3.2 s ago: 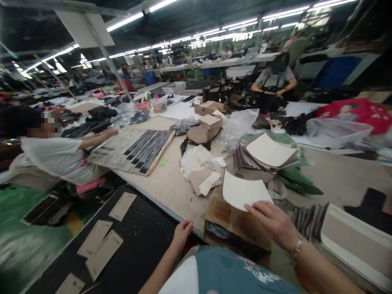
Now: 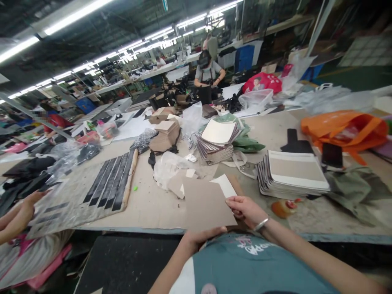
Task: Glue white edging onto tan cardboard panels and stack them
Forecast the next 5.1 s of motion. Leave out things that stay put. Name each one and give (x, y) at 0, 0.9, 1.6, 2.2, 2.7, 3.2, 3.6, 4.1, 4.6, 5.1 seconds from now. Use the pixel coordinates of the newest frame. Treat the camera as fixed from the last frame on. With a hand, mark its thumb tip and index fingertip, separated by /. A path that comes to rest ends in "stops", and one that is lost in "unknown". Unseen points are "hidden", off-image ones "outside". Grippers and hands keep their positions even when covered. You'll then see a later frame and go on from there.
tan cardboard sheet: (207, 204) (217, 196) stops
left hand: (224, 229)/(225, 217) (201, 203)/(198, 209) (202, 201)/(201, 208) (201, 201)/(202, 208) (201, 201)/(200, 207) stops
right hand: (226, 202)/(227, 206) (233, 187)/(232, 190) (233, 189)/(235, 192) (234, 189)/(236, 192) (235, 189)/(236, 192) (234, 189)/(237, 193) (234, 189)/(236, 192) (234, 188)/(234, 187) (218, 189)/(220, 182) (219, 198)/(218, 181)

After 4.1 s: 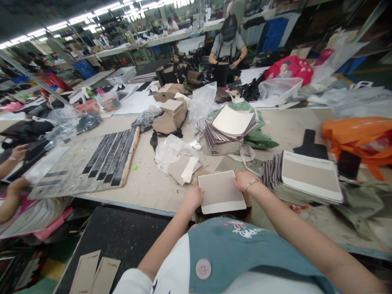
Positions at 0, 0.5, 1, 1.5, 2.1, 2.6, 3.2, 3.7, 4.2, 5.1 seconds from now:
amber glue bottle: (295, 209) (295, 209) (295, 209) (295, 209) (295, 209) (289, 212) (284, 214) (216, 198) (202, 197) (238, 198)
left hand: (202, 191)/(199, 195) (201, 191)/(199, 195) (202, 191)/(198, 196) (224, 205)/(216, 183) (224, 215)/(217, 183) (214, 211)/(220, 196) stops
right hand: (238, 184)/(238, 182) (223, 182)/(225, 175) (221, 191)/(223, 174) (222, 190)/(225, 174) (286, 195)/(290, 180) unknown

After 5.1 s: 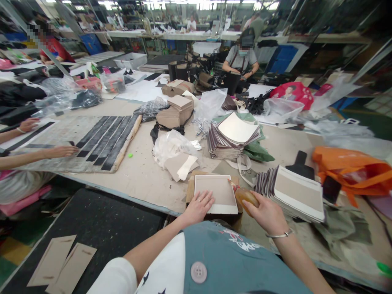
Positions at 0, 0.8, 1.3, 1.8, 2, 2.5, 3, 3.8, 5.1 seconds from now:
amber glue bottle: (246, 198) (283, 215) (273, 225) (277, 225) stops
white edging strip: hidden (186, 166) (188, 164) (183, 165) (182, 164) (221, 210) (213, 185) (214, 179) (212, 179)
left hand: (207, 210)/(214, 200) (182, 175)/(179, 173) (183, 173)/(182, 173) (178, 169)/(178, 170) (178, 171)/(178, 172) (210, 213)/(208, 215) (202, 187)/(202, 181) (201, 176)/(202, 167) (210, 198)/(205, 183)
right hand: (247, 201)/(249, 193) (274, 210)/(283, 196) (267, 223)/(271, 222) unknown

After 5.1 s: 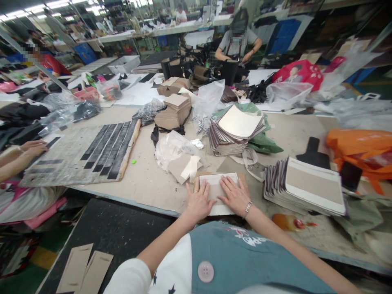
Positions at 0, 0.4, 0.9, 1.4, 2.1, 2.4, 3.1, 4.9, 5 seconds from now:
white-backed panel: (217, 195) (217, 195) (222, 196) (223, 197) (297, 191) (317, 186) (325, 192) stops
tan cardboard sheet: (216, 193) (216, 193) (222, 195) (223, 196) (295, 191) (317, 184) (321, 189) stops
white edging strip: (216, 179) (216, 179) (219, 179) (220, 180) (288, 170) (317, 169) (321, 173) stops
left hand: (216, 200)/(210, 184) (215, 200)/(209, 184) (211, 201)/(207, 183) (199, 182)/(194, 174) (221, 184)/(218, 176) (209, 193)/(207, 191) (184, 213)/(185, 210) outside outside
right hand: (220, 196)/(220, 181) (219, 197)/(221, 181) (233, 190)/(239, 175) (240, 192)/(237, 186) (318, 192)/(313, 186) (341, 185)/(342, 183) (248, 139)/(243, 136) unknown

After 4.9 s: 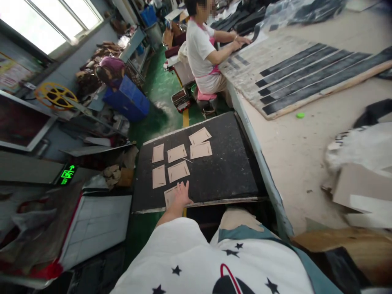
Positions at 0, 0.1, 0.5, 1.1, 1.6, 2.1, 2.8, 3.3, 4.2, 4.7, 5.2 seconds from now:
tan cardboard sheet: (175, 195) (176, 195) (176, 195) (238, 174) hidden outside outside outside outside outside outside
left hand: (194, 202)/(188, 181) (187, 206)/(183, 184) (185, 206)/(184, 183) (235, 185)/(218, 147) unknown

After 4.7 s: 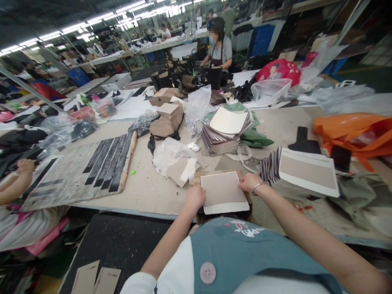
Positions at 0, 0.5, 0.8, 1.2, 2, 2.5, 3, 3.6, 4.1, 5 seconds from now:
amber glue bottle: (298, 208) (298, 208) (298, 208) (298, 208) (298, 208) (298, 208) (298, 208) (298, 208) (291, 209) (214, 191)
left hand: (203, 191)/(201, 193) (203, 191)/(201, 192) (203, 191)/(201, 192) (203, 191)/(200, 192) (203, 196)/(205, 184) (202, 194)/(204, 184) (224, 213)/(217, 186) (220, 211)/(217, 186) (216, 216)/(219, 195) (215, 213)/(219, 199)
right hand: (241, 186)/(242, 188) (241, 185)/(241, 185) (241, 185)/(240, 183) (239, 185)/(241, 183) (210, 195)/(209, 180) (225, 193)/(228, 176) (228, 193)/(228, 175) (300, 220)/(312, 207) (280, 213)/(288, 204) (224, 193)/(223, 181)

